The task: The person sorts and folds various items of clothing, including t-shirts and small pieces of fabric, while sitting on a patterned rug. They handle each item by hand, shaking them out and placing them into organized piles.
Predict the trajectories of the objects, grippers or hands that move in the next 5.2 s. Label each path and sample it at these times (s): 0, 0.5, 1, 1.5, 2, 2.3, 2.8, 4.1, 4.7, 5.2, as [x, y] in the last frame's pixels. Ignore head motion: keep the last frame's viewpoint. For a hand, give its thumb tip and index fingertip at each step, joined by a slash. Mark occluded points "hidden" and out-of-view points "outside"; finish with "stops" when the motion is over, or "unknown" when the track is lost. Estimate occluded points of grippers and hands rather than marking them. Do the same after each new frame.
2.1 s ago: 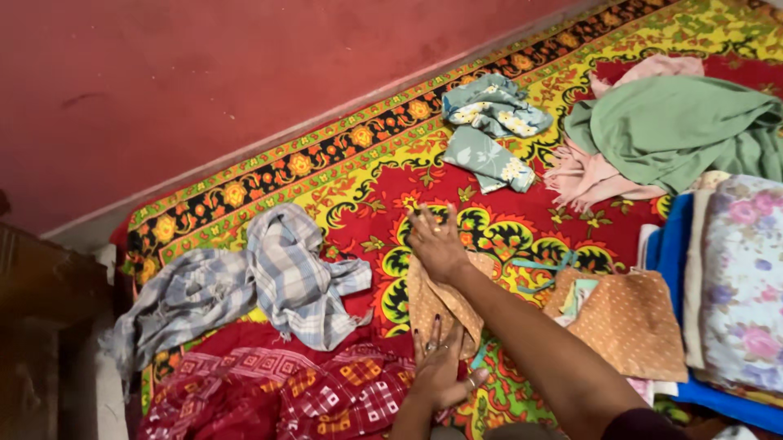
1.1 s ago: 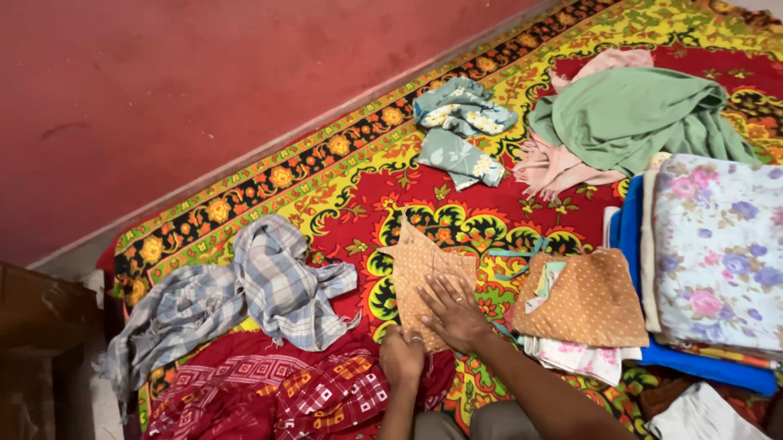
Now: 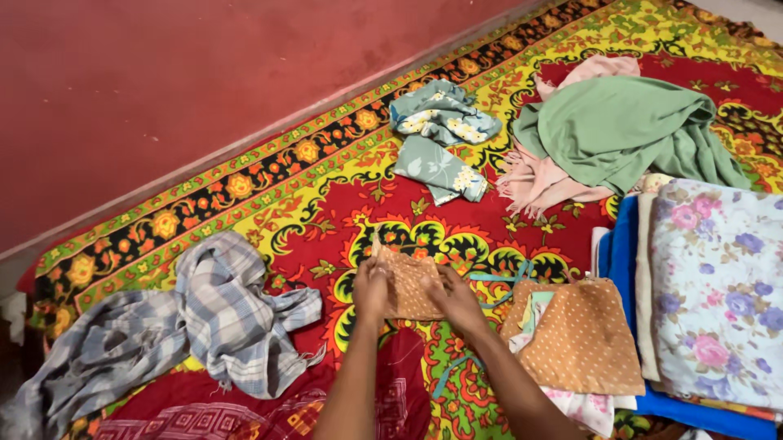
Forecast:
small orange polka-dot cloth: [410, 286] [411, 285] [407, 273] [405, 281] [407, 286] [442, 265] [543, 360] [588, 339] stops
red patterned cloth: [269, 409] [269, 409] [269, 409] [269, 409] [269, 409] [269, 409] [269, 409] [269, 409] outside outside
left hand: [383, 269]/[381, 262] [427, 324]/[409, 278] [466, 386]/[477, 349] outside outside [426, 362]/[456, 338] [506, 412]/[504, 401] [467, 429]/[444, 387] [333, 427]/[303, 413] outside
right hand: [431, 280]/[436, 265] [413, 307]/[423, 272] [407, 319]/[422, 264] [402, 333]/[419, 272] [410, 313]/[416, 275] [460, 267]/[456, 266] [571, 413]/[537, 360] [552, 379]/[562, 331] [399, 439]/[384, 383] [401, 309]/[365, 300]

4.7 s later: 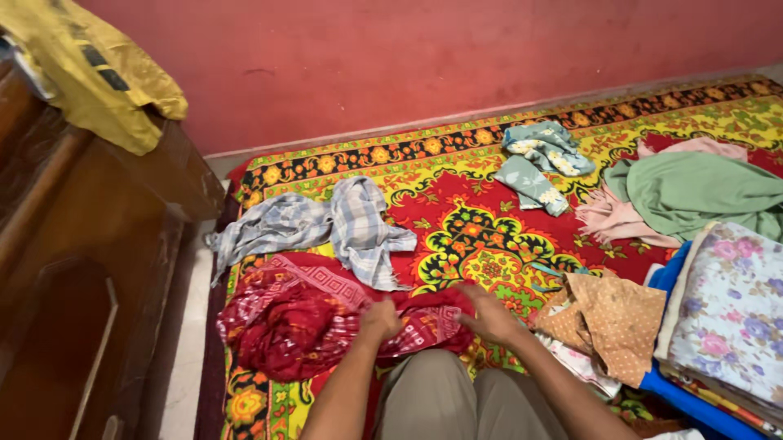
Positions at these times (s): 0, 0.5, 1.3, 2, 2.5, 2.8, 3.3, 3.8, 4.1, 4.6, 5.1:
red patterned cloth: [336, 318] [378, 270] [410, 282] [391, 130] [418, 225] [399, 244] [412, 285] [429, 304] [425, 299] [423, 289] [431, 256]
left hand: [407, 315]/[388, 302] [412, 267]/[397, 251] [396, 240]/[406, 204] [183, 19]/outside [414, 103]/[409, 115] [506, 176]/[485, 196] [551, 333]/[558, 326] [420, 258]/[399, 253] [426, 265]/[420, 264] [459, 215]/[440, 214] [404, 316]/[399, 309]
right hand: [459, 318]/[460, 283] [510, 191]/[493, 183] [579, 180]/[573, 173] outside [669, 71]/[655, 54] [539, 169]/[536, 156] [482, 289]/[481, 267] [473, 298]/[464, 287] [463, 276]/[452, 260] [457, 230]/[454, 220] [536, 111]/[538, 115]

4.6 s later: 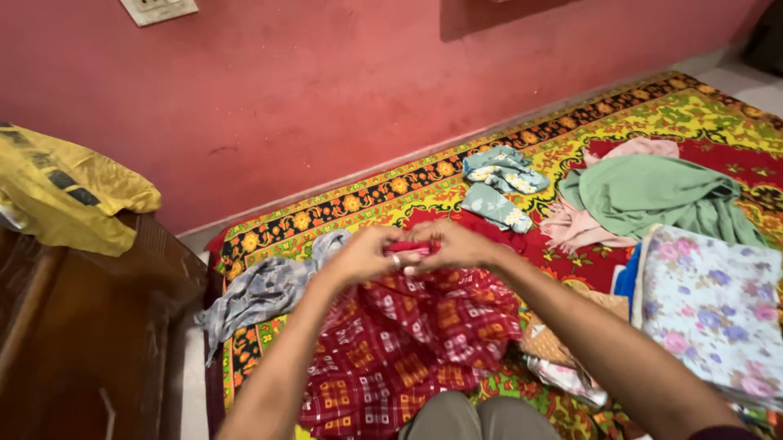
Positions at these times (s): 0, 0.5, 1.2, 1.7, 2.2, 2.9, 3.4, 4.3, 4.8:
red patterned cloth: [404, 324] [413, 316] [359, 231] [379, 268] [390, 252] [371, 326] [392, 326] [392, 339] [398, 342]
left hand: [413, 260]/[397, 261] [375, 373]/[372, 364] outside [54, 309]/[58, 311] [296, 119]/[340, 135] [459, 351]/[439, 295] [428, 306]/[413, 292] [450, 299]/[447, 279] [460, 303]/[447, 293]
right hand: [414, 275]/[411, 264] [463, 156]/[467, 158] [669, 15]/[647, 18] outside [528, 128]/[520, 134] [487, 335]/[455, 300] [517, 307]/[499, 282] [448, 304]/[457, 269] [467, 319]/[463, 294]

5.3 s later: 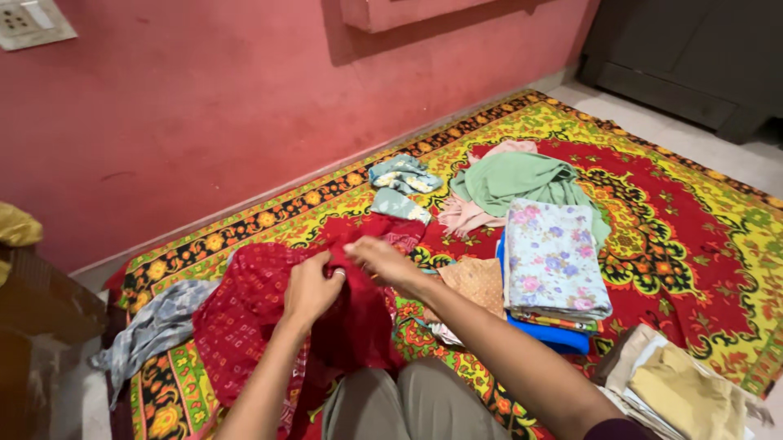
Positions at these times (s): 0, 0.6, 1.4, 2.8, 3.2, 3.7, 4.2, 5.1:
red patterned cloth: [300, 312] [304, 315] [301, 318] [325, 295] [329, 290] [321, 312] [341, 302] [367, 308]
left hand: [338, 269]/[333, 262] [348, 273]/[342, 274] [338, 250]/[333, 228] [225, 287]/[193, 308] [189, 271]/[172, 290] [368, 257]/[354, 252] [287, 329]/[286, 327] [339, 311]/[362, 299]
right hand: [351, 254]/[352, 256] [363, 245]/[361, 250] [335, 268]/[327, 264] [432, 182]/[427, 187] [427, 184]/[423, 191] [357, 253]/[373, 241] [398, 221]/[399, 214] [398, 237]/[404, 217]

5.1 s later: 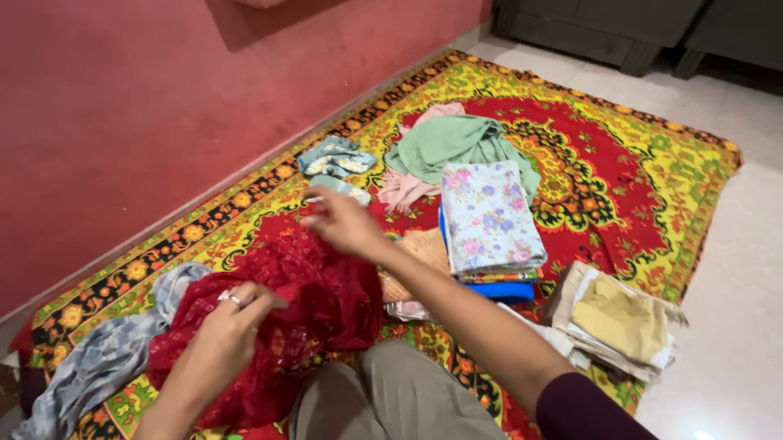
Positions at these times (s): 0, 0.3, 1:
red patterned cloth: [281, 312] [261, 313] [244, 341]
left hand: [250, 323]/[273, 304] [220, 290]/[218, 267] [238, 260]/[250, 216]
right hand: [306, 224]/[308, 201] [231, 283]/[201, 233] [257, 246]/[239, 210]

